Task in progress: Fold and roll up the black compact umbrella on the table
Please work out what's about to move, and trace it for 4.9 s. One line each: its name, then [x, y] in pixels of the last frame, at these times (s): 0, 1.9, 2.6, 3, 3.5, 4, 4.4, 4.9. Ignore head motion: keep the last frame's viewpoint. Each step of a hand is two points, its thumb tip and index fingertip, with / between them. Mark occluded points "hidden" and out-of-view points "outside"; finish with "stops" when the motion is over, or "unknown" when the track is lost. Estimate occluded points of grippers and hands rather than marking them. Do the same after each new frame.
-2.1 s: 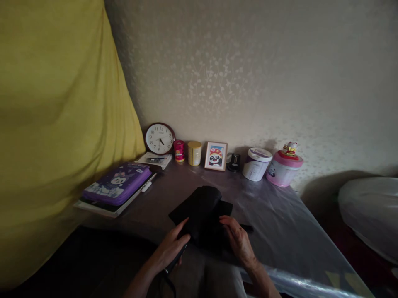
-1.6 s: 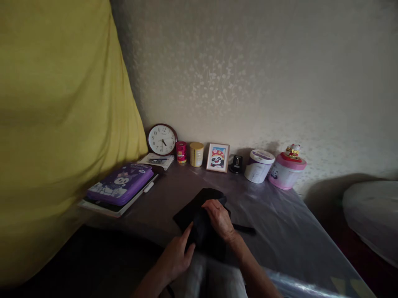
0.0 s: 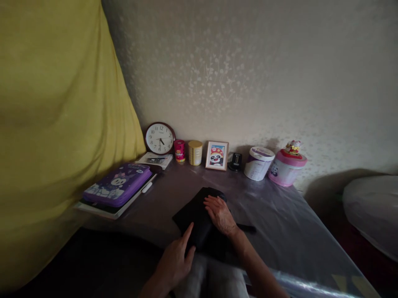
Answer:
left hand: [192, 246]/[192, 223] [192, 242]/[188, 229] [194, 243]/[190, 228] [192, 243]/[192, 226] [193, 247]/[183, 219] [194, 247]/[193, 223] stops

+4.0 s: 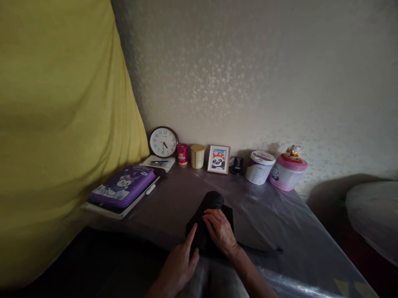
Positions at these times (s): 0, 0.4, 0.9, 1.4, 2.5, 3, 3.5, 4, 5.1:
right hand: [207, 218]/[201, 218] [218, 203]/[213, 197] [234, 208]/[229, 204] [233, 216]/[232, 211] [213, 205]/[217, 198] [210, 205]/[212, 198] [206, 217]/[202, 214] [215, 201]/[211, 195] [231, 213]/[228, 210]

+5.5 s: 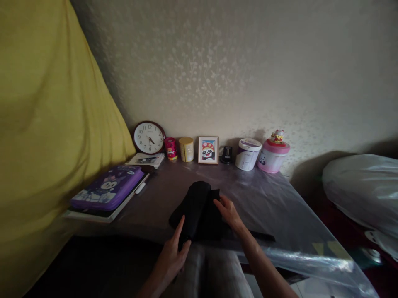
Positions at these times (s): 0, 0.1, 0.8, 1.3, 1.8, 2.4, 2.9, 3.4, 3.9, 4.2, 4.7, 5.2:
right hand: [215, 200]/[214, 201] [213, 200]/[213, 199] [200, 196]/[201, 189] [196, 199]/[195, 191] [190, 214]/[187, 211] [210, 191]/[203, 188] [223, 194]/[218, 189] [220, 199]/[218, 197] [212, 198]/[210, 197] [210, 200]/[209, 202] [208, 199]/[208, 194] [198, 197]/[201, 190]

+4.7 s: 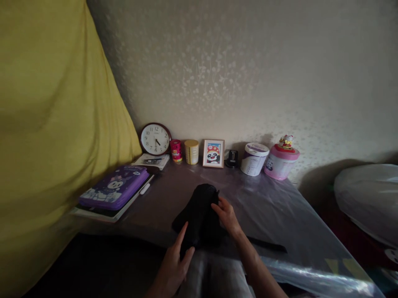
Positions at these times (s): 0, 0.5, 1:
right hand: [213, 204]/[213, 199] [203, 201]/[205, 194] [197, 211]/[193, 204]

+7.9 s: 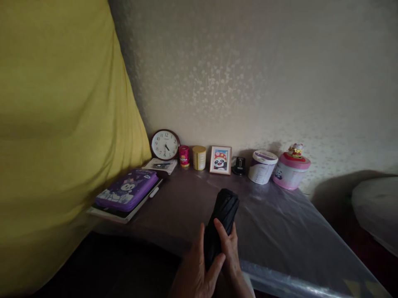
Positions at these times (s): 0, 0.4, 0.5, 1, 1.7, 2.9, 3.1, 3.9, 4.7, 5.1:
black compact umbrella: [219, 231] [216, 230] [216, 230] [212, 232] [204, 238] [206, 244] [205, 245] [204, 246] [210, 248] [213, 251]
left hand: [218, 253]/[202, 226] [215, 245]/[210, 223] [215, 245]/[211, 223] [213, 248]/[216, 228] [204, 238]/[208, 238] [209, 241]/[209, 234] [210, 242]/[211, 236] [208, 245]/[208, 237] [211, 249]/[213, 242] [209, 248]/[213, 245]
right hand: [216, 220]/[220, 217] [214, 222]/[216, 215] [214, 222]/[215, 215] [213, 224]/[209, 219] [217, 248]/[214, 252] [222, 243]/[219, 243] [221, 246]/[216, 249] [214, 237]/[218, 226] [229, 211]/[215, 211] [226, 212]/[215, 213]

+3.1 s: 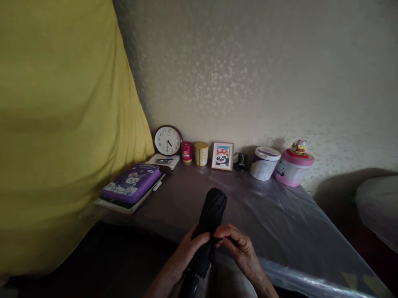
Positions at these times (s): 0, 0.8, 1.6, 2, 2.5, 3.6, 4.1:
black compact umbrella: [206, 235] [205, 236] [211, 239] [213, 241] [204, 236] [205, 233] [208, 231]
left hand: [211, 232]/[212, 228] [209, 236]/[209, 229] [212, 240]/[214, 234] [210, 238]/[214, 236] [207, 237]/[205, 231] [210, 233]/[208, 227] [201, 227]/[211, 242]
right hand: [222, 236]/[216, 239] [215, 228]/[219, 219] [230, 205]/[216, 205] [227, 206]/[217, 207] [216, 225]/[213, 212] [218, 218]/[217, 210] [220, 221]/[215, 222]

